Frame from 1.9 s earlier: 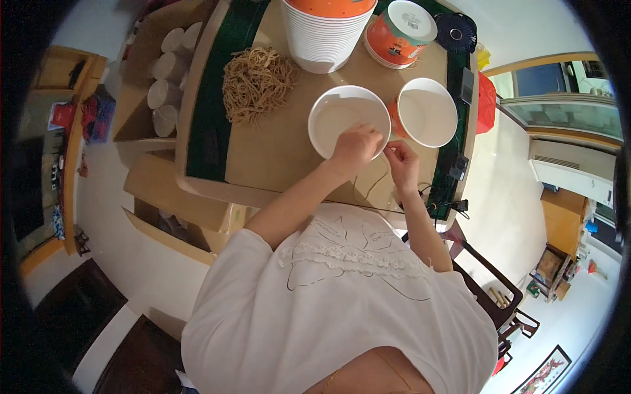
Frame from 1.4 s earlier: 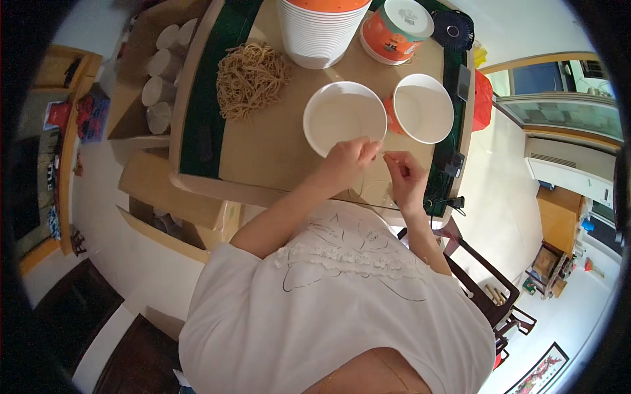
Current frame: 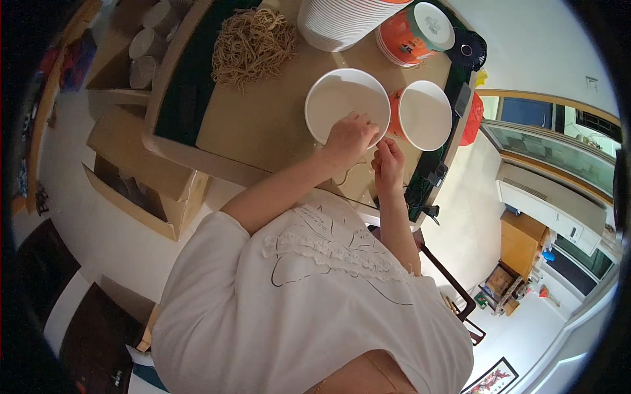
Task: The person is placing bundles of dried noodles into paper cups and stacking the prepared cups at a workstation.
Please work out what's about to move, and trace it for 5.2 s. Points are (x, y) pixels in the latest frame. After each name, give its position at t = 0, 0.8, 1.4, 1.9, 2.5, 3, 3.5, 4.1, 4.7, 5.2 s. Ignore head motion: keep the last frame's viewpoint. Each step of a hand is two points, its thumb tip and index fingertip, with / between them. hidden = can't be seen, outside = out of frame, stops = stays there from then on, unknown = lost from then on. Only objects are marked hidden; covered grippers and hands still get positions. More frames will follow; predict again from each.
orange paper tub with white inside: (347, 106) (332, 135) (337, 123) (339, 119) (336, 120) (335, 120) (335, 120) (336, 120) (337, 125) (333, 143)
thin tan string: (350, 170) (371, 136) (370, 146) (368, 145) (354, 155) (358, 153) (362, 152) (359, 150) stops
left hand: (369, 139)/(371, 135) (366, 148)/(369, 150) (369, 156)/(361, 151) (365, 157)/(363, 152) (365, 144)/(369, 146) (361, 155)/(362, 155) (359, 151)/(359, 149) (355, 145)/(352, 144) (356, 145)/(352, 142) (350, 135)/(348, 135)
right hand: (380, 140)/(376, 139) (373, 148)/(368, 139) (369, 145)/(369, 142) (372, 149)/(372, 146) (371, 156)/(372, 148) (370, 156)/(368, 146) (367, 154)/(370, 151) stops

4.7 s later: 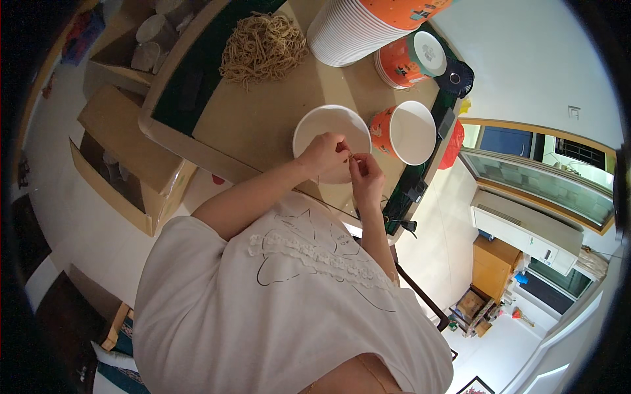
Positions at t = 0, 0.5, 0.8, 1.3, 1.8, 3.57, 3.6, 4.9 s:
orange paper tub with white inside: (331, 133) (325, 149) (329, 156) (327, 145) (331, 144) (349, 122) stops
thin tan string: (351, 156) (349, 155) (354, 154) (359, 159) (373, 186) (332, 162) (331, 162) (360, 160)
left hand: (347, 153)/(344, 150) (343, 143)/(341, 143) (349, 143)/(345, 142) (354, 157)/(352, 155) (367, 194)/(363, 191) (334, 177)/(334, 181) (333, 178)/(334, 181) (368, 153)/(361, 158)
right hand: (351, 161)/(354, 159) (354, 161)/(355, 160) (357, 166)/(357, 164) (359, 164)/(360, 161) (363, 178)/(364, 174) (375, 169)/(375, 162) stops

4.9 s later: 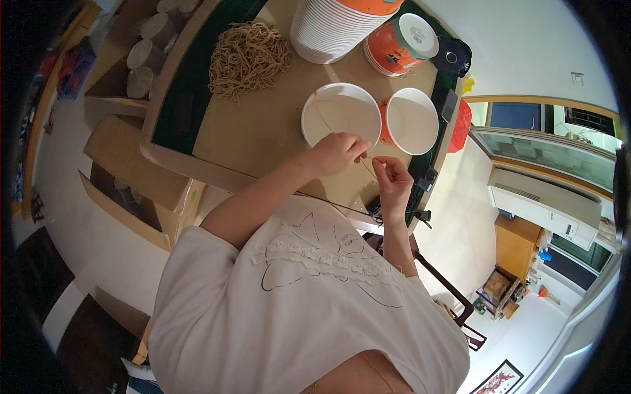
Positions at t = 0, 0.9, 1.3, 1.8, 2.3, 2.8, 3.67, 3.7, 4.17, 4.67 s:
thin tan string: (360, 158) (338, 136) (334, 134) (321, 124) (322, 124) (367, 144) (353, 143) stops
left hand: (366, 150)/(361, 155) (370, 153)/(364, 157) (368, 151)/(365, 151) (358, 150)/(361, 143) (359, 154)/(357, 152) (363, 143)/(359, 139) (352, 154)/(348, 141) (351, 155)/(347, 142) (349, 166)/(336, 163) (349, 156)/(348, 151)
right hand: (375, 163)/(376, 161) (375, 160)/(375, 157) (374, 157)/(374, 155) (370, 156)/(368, 156) (368, 155)/(366, 154) (376, 147)/(380, 138) (355, 147)/(355, 144) (355, 148)/(355, 144) (358, 150)/(356, 145) (362, 145)/(358, 141)

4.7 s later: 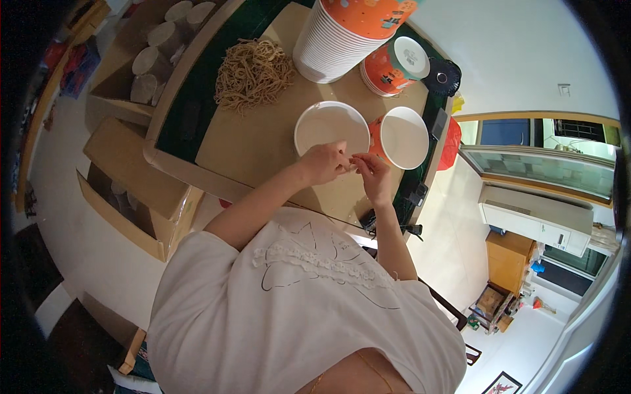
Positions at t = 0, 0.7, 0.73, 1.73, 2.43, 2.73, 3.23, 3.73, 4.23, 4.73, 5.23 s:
orange paper tub with white inside: (331, 133) (329, 137) (329, 137) (328, 136) (328, 136) (328, 136) (328, 136) (328, 136) (330, 139) (330, 139) (330, 148)
thin tan string: (349, 163) (352, 164) (351, 164) (305, 146) (304, 147) (304, 147) (304, 147) (303, 147) (304, 150) (304, 149) (349, 160)
left hand: (346, 170)/(344, 165) (350, 157)/(348, 164) (350, 158)/(348, 164) (348, 159)/(349, 158) (348, 160)/(347, 159) (347, 160)/(346, 158) (346, 162)/(347, 161) (346, 160)/(345, 159) (344, 161)/(343, 160) (347, 157)/(345, 157) (350, 153)/(347, 154)

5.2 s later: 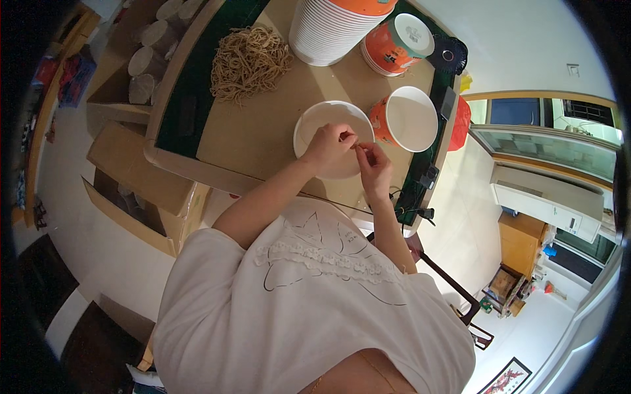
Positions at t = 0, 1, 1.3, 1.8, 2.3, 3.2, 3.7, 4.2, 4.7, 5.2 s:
orange paper tub with white inside: (333, 133) (331, 139) (334, 136) (320, 148) (318, 172) (378, 123) (471, 44) (418, 41) (403, 42) (403, 42)
orange paper tub with white inside: (406, 119) (406, 119) (406, 119) (406, 119) (406, 119) (406, 119) (406, 119) (406, 119) (411, 116) (370, 114)
thin tan string: (354, 145) (364, 146) (369, 157) (297, 160) (362, 155) (379, 102) (474, 61) (421, 63) hidden hidden
left hand: (354, 137)/(352, 138) (360, 142)/(357, 139) (365, 161)/(360, 160) (376, 174)/(374, 172) (309, 128)/(303, 132) (350, 95)/(347, 98) (461, 39)/(474, 14) (400, 47)/(417, 26) (298, 153)/(302, 131) (292, 144)/(291, 128)
right hand: (359, 150)/(359, 148) (365, 152)/(365, 149) (369, 162)/(373, 157) (367, 168)/(371, 152) (367, 146)/(357, 154) (427, 120)/(416, 103) (491, 75)/(491, 65) (434, 77)/(438, 68) (434, 128)/(441, 120) (385, 133)/(392, 119)

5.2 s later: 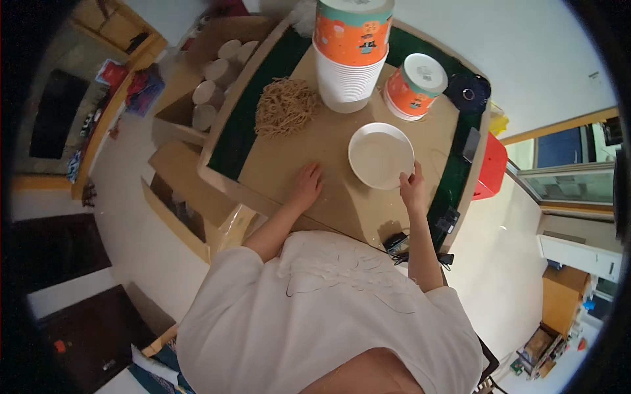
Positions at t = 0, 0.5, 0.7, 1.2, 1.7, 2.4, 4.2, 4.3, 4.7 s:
orange paper tub with white inside: (381, 156) (365, 162) (365, 162) (365, 162) (365, 162) (365, 162) (371, 175) (371, 175) (372, 182)
thin tan string: hidden hidden (305, 120) (308, 121) (291, 124) (346, 189) (371, 193) stops
left hand: (320, 181)/(320, 167) (313, 128)/(310, 127) (307, 126)/(303, 125) (312, 130)/(312, 126) (295, 126)/(295, 129) (344, 196)/(343, 177) (360, 183)/(364, 177) (359, 183)/(363, 177) (362, 188)/(365, 184)
right hand: (402, 175)/(410, 161) (409, 185)/(412, 174) (421, 196)/(425, 184) (417, 195)/(413, 188) (406, 226)/(403, 217) (343, 214)/(351, 180) (376, 200)/(380, 198) stops

